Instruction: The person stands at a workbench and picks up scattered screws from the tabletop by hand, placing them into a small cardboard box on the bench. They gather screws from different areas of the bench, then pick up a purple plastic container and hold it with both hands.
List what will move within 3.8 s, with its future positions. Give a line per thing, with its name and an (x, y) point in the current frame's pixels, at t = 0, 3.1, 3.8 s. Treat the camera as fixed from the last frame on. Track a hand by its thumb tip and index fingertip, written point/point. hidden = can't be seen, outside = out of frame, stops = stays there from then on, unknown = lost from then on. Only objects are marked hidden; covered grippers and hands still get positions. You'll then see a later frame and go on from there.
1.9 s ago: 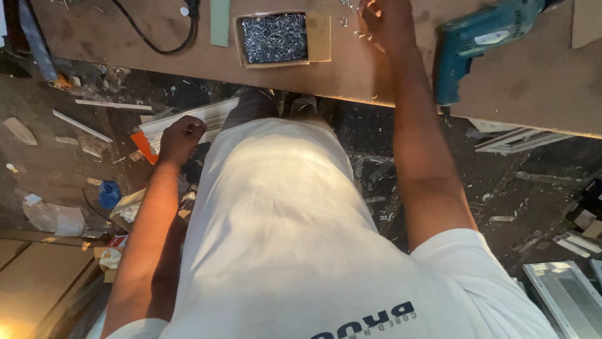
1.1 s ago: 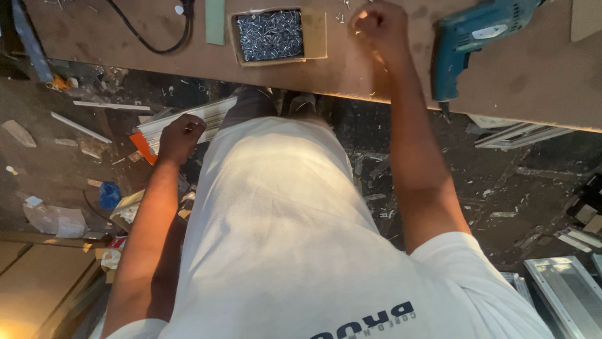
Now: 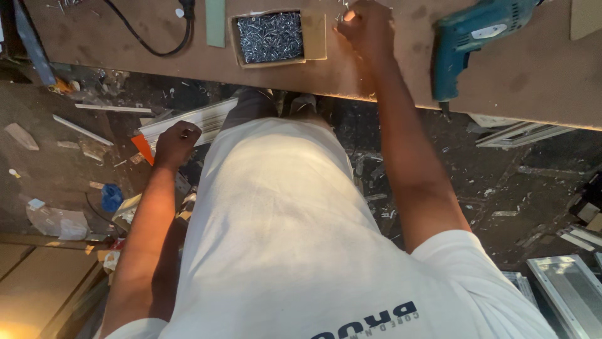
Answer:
handful of small silver screws: hidden (379, 3) (321, 64)
left hand: (202, 128)/(200, 126) (212, 123)/(210, 120) (299, 33)/(319, 27)
right hand: (334, 17)/(347, 14) outside (377, 54)/(317, 36)

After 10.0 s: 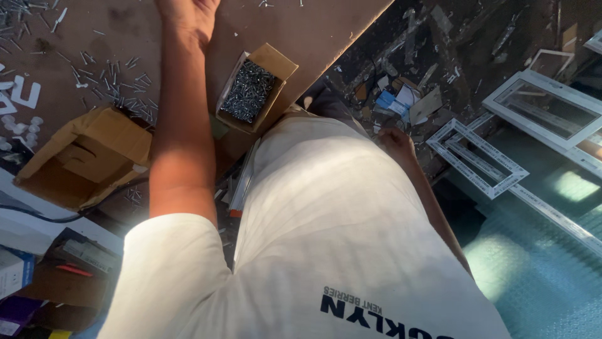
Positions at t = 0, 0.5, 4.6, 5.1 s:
left hand: outside (220, 21)/(221, 26) unknown
right hand: (378, 129)/(375, 127) (372, 122)/(370, 120) (394, 122)/(391, 120) (398, 123)/(397, 118)

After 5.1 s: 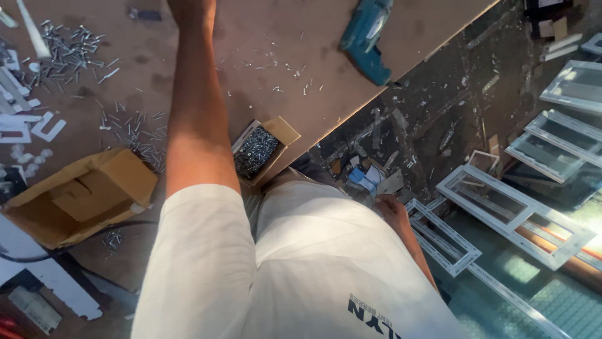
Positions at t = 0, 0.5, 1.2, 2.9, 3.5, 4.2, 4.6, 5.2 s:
bunch of long silver screws: hidden hidden hidden hidden hidden hidden (313, 12) (327, 20)
right hand: (373, 196)/(372, 192) (369, 198)/(367, 195) (348, 142)/(347, 139) unknown

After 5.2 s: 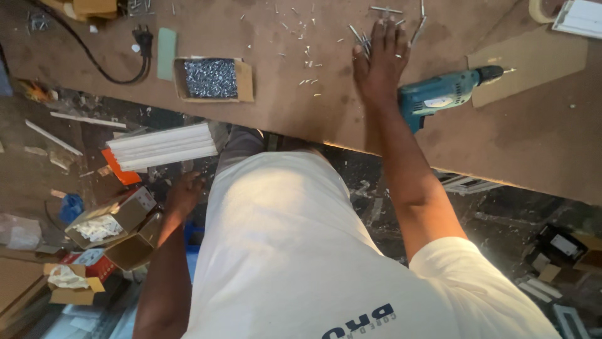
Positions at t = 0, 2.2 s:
bunch of long silver screws: (381, 34) (321, 24)
small cardboard box of screws: (213, 79) (188, 69)
left hand: (208, 177)/(203, 170) (93, 13)/outside
right hand: (357, 48)/(380, 20) (245, 81)/(253, 82)

